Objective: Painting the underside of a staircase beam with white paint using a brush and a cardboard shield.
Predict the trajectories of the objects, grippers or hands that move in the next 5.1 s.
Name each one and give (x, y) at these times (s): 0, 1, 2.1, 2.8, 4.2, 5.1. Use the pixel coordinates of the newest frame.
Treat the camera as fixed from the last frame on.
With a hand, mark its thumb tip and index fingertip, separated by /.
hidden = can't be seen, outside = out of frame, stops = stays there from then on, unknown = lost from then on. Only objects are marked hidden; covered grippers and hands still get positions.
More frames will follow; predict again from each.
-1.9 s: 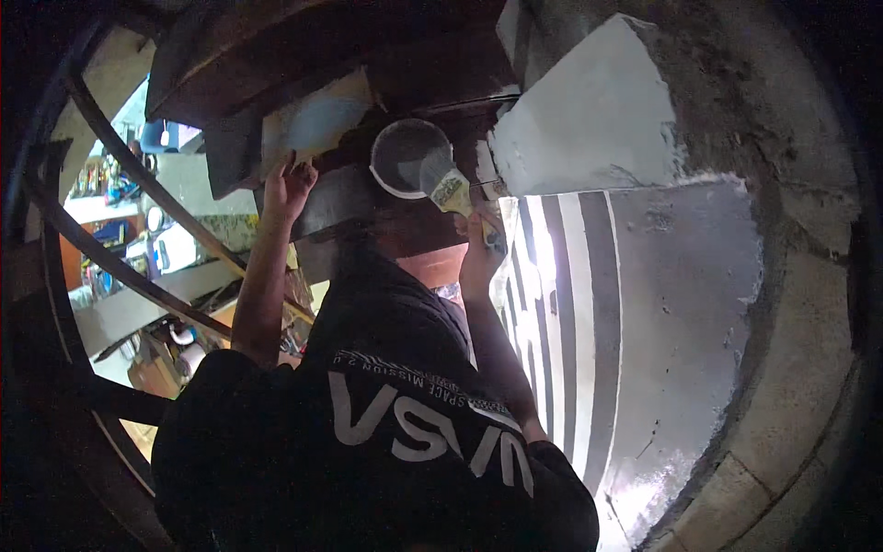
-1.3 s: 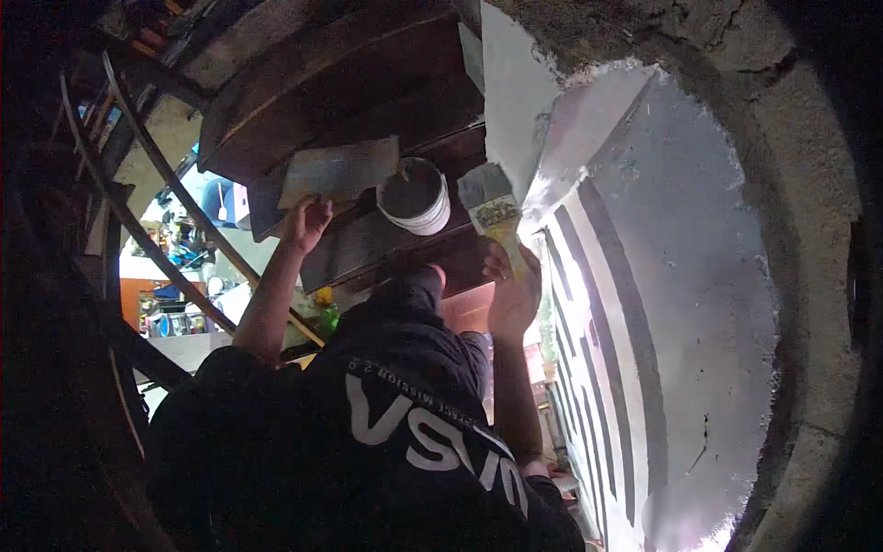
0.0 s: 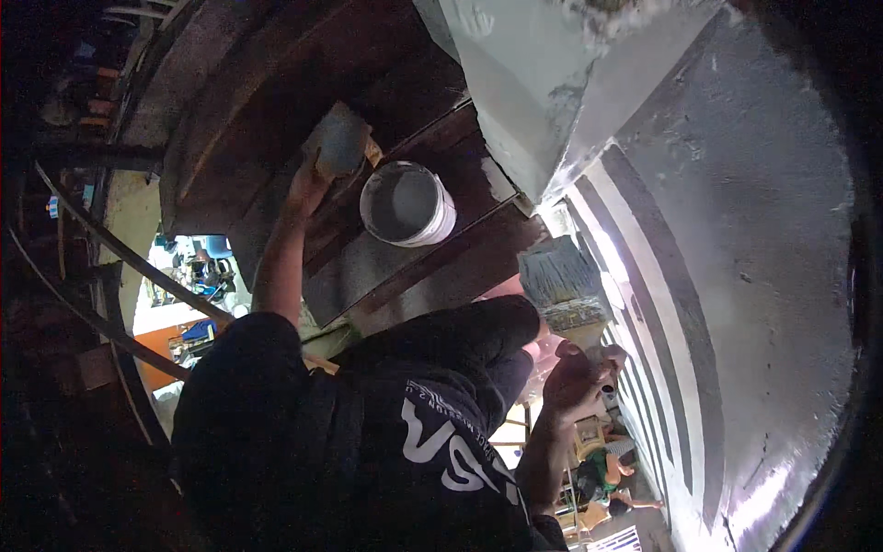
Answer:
paint-stained cardboard sheet: (339, 139) (435, 108) (411, 117) (431, 116) (447, 128) (441, 116)
wide paintbrush with yellow handle: (573, 310) (507, 221) (515, 165) (463, 179) (525, 194) (488, 185)
left hand: (328, 165)/(322, 149) (378, 109)/(391, 111) (357, 121)/(365, 122) (378, 112)/(394, 111) (397, 115)/(408, 113) (385, 103)/(399, 109)
right hand: (593, 360)/(594, 353) (495, 270)/(491, 277) (513, 218)/(488, 182) (483, 213)/(452, 200) (528, 240)/(509, 219) (500, 210)/(464, 191)

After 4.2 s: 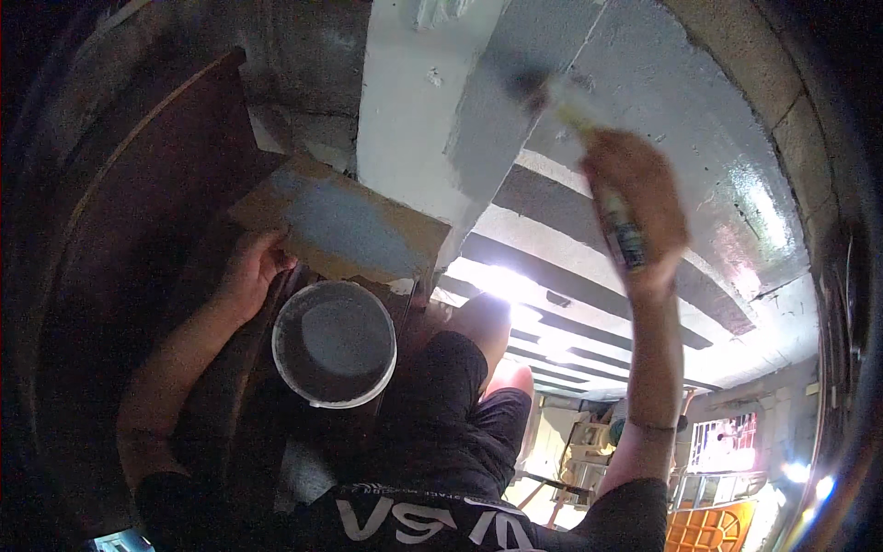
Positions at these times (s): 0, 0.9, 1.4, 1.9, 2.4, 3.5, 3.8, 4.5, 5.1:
paint-stained cardboard sheet: (339, 221) (326, 211) (305, 195) (303, 193) (305, 194) (313, 199) stops
wide paintbrush with yellow handle: (579, 127) (590, 100) (460, 222) (480, 83) (482, 118) outside outside (499, 83) outside
left hand: (275, 232)/(283, 227) (254, 224)/(272, 227) (240, 219)/(251, 216) (236, 214)/(249, 213) (237, 215)/(253, 212) (247, 216)/(260, 213) stops
right hand: (590, 179)/(590, 149) (578, 146)/(574, 116) (464, 251)/(462, 233) (486, 139)/(467, 111) (508, 137)/(497, 117) (516, 10)/outside (522, 17)/outside (527, 119)/(523, 91) unknown

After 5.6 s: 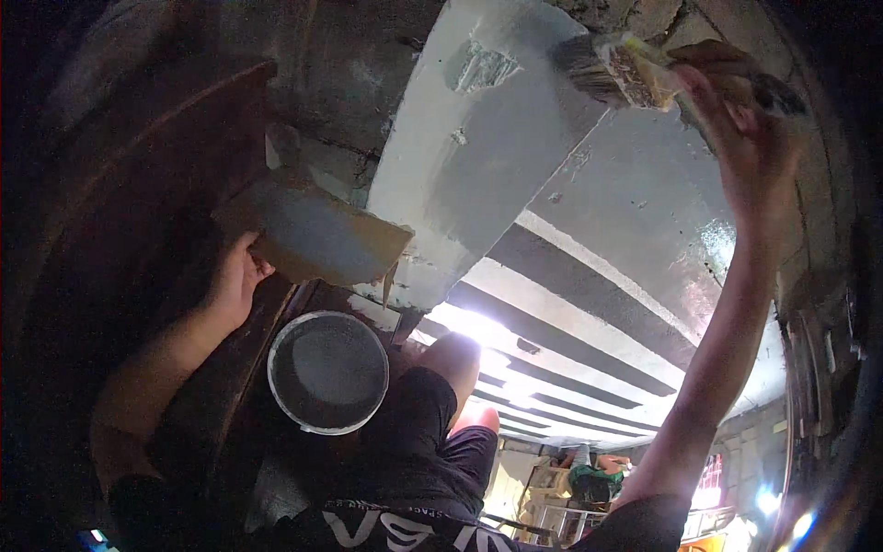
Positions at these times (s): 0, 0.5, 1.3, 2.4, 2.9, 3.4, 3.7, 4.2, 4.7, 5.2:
wide paintbrush with yellow handle: (655, 77) (668, 84) (678, 98) (683, 64) (591, 17) outside outside (503, 5) (469, 106) (543, 15)
right hand: (702, 81)/(701, 67) (709, 90)/(708, 58) (726, 110)/(733, 99) (702, 75)/(710, 57) (599, 15)/outside outside outside outside (472, 163)/(449, 138) (560, 60)/(535, 17)

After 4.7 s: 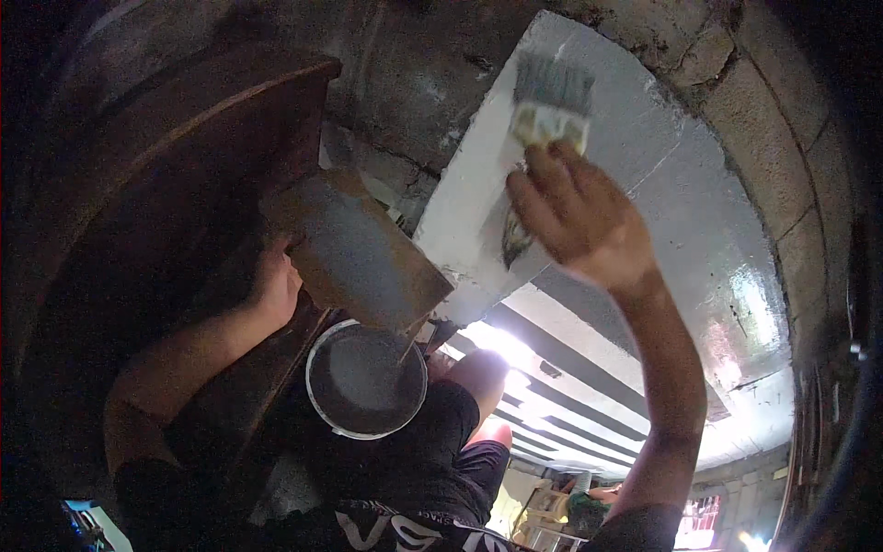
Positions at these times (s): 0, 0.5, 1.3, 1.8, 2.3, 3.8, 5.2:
paint-stained cardboard sheet: (356, 251) (358, 238) (349, 228) (356, 220) (387, 221) (383, 242) (371, 241)
wide paintbrush with yellow handle: (544, 141) (626, 66) (613, 77) (560, 243) (424, 334) (433, 368) (428, 373)
left hand: (286, 234)/(296, 228) (294, 230)/(303, 225) (289, 227)/(301, 225) (312, 221)/(324, 227) (314, 215)/(324, 221) (308, 225)/(316, 228) (301, 234)/(310, 231)
right hand: (539, 196)/(522, 171) (635, 111)/(621, 69) (601, 120)/(597, 82) (605, 271)/(603, 249) (449, 337)/(442, 308) (469, 355)/(470, 346) (469, 356)/(460, 348)

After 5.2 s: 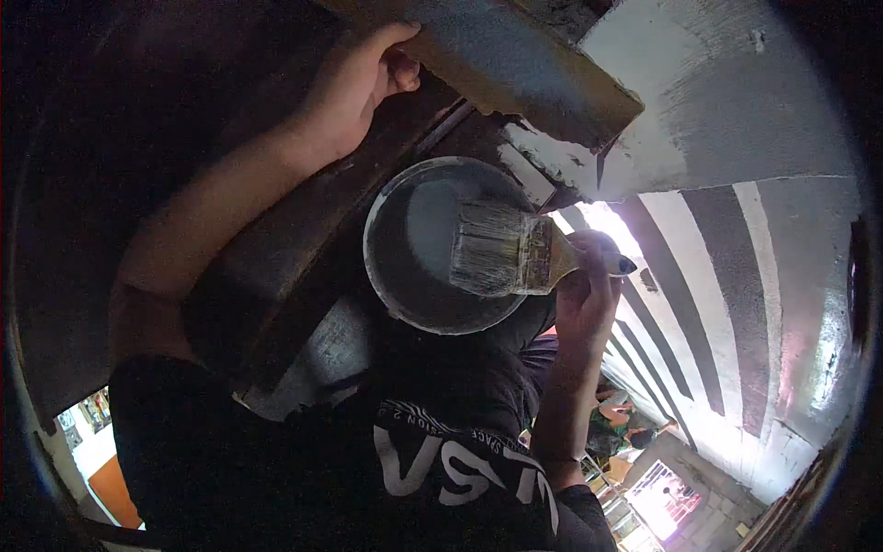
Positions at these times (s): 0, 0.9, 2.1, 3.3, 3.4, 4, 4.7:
wide paintbrush with yellow handle: (538, 254) (545, 266) (785, 140) (714, 115) (713, 115) (705, 122) (750, 126)
left hand: (390, 36)/(405, 34) (424, 37)/(431, 37) (453, 49)/(459, 69) (466, 53)/(461, 80) (466, 56)/(462, 79) (443, 49)/(443, 78) (454, 54)/(451, 72)
right hand: (597, 252)/(588, 236) (607, 268)/(603, 243) unknown

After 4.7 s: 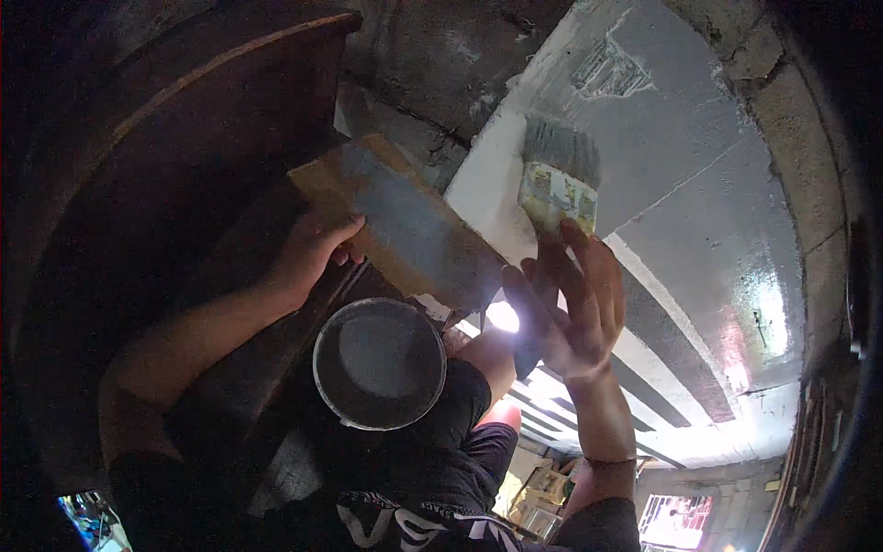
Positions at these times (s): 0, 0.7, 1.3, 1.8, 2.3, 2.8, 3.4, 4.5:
wide paintbrush with yellow handle: (555, 221) (516, 210) (509, 232) (511, 220) (653, 75) (517, 173) (503, 249) (603, 183)
right hand: (513, 293)/(509, 266) (475, 294)/(462, 307) (502, 299)/(510, 272) (517, 253)/(527, 220) (633, 91)/(617, 28) (526, 203)/(512, 148) (498, 282)/(506, 258) (603, 224)/(612, 192)

